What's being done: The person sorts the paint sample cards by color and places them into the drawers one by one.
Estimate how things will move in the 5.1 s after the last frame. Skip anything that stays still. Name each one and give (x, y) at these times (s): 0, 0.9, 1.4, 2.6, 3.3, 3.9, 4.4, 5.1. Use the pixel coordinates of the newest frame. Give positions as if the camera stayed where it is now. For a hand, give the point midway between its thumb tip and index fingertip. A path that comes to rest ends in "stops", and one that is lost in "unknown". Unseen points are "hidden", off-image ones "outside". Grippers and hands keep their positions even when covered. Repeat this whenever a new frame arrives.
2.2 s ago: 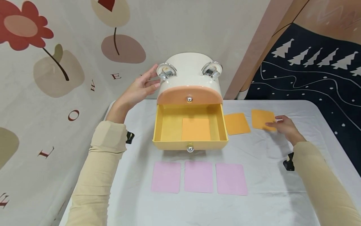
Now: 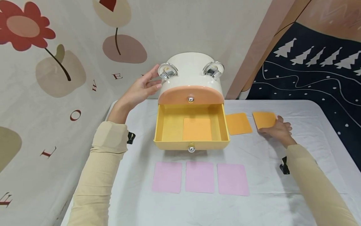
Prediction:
orange paint sample card: (265, 121) (254, 113) (228, 113) (197, 130) stops
right hand: (266, 124) (258, 115) (231, 114) (206, 120) (238, 112) (236, 125) (235, 126) (240, 128)

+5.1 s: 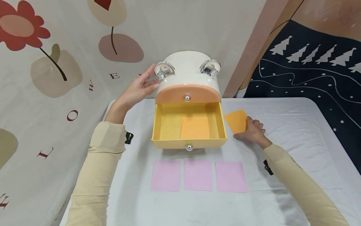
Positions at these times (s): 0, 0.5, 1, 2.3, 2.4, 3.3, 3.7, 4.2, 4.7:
orange paint sample card: (236, 122) (235, 121) (242, 118) (198, 120) (193, 127) (193, 127) (193, 127) (193, 127) hidden
yellow drawer: (189, 126) (189, 126) (189, 126) (189, 126) (189, 126) (189, 126) (189, 126) (190, 119) (189, 110)
right hand: (238, 126) (237, 125) (245, 120) (200, 121) (199, 120) (196, 157) (193, 156) (192, 141) (193, 118)

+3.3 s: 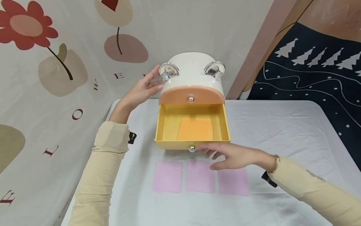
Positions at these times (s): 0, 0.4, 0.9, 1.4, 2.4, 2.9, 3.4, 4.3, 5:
yellow drawer: (192, 127) (192, 127) (193, 120) (192, 111) stops
green drawer: hidden hidden hidden (192, 122) (192, 121) (192, 122) (191, 131) (192, 136) (192, 136)
right hand: (199, 158) (196, 157) (195, 142) (197, 119) (190, 127) (188, 130) (190, 153) (207, 165) (237, 168)

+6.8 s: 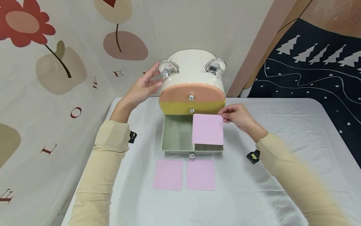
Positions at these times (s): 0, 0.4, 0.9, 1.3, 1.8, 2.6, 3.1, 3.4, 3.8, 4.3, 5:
pink paint sample card: (208, 129) (196, 133) (192, 140) stops
pink paint sample card: (201, 175) (201, 175) (201, 175) (201, 175) (201, 175) (201, 175) (200, 177) (200, 177) (201, 180) (205, 176) (198, 131)
right hand: (216, 115) (203, 119) (203, 120) (216, 131) (220, 160) (207, 168) (208, 171) (206, 172) (209, 172) (212, 158) (205, 116)

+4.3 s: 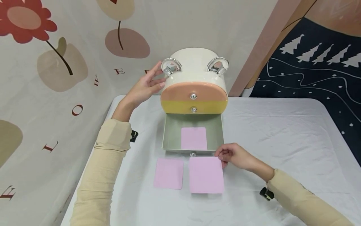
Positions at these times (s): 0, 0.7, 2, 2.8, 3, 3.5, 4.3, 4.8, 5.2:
pink paint sample card: (206, 175) (200, 131) (194, 139) (194, 139) (194, 139) (194, 139) (194, 139) (194, 139) hidden
pink paint sample card: (169, 173) (169, 173) (169, 173) (169, 173) (169, 174) (168, 175) (169, 184) (183, 146) (196, 129)
right hand: (213, 158) (207, 116) (184, 158) (174, 168) (175, 169) (176, 172) (176, 169) (192, 130) (205, 116)

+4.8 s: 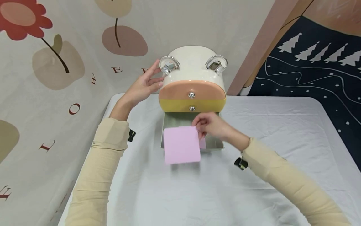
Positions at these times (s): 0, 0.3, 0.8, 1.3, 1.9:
pink paint sample card: (182, 145) (194, 128) (191, 137) stops
right hand: (190, 128) (203, 115) (202, 117) (199, 138) unknown

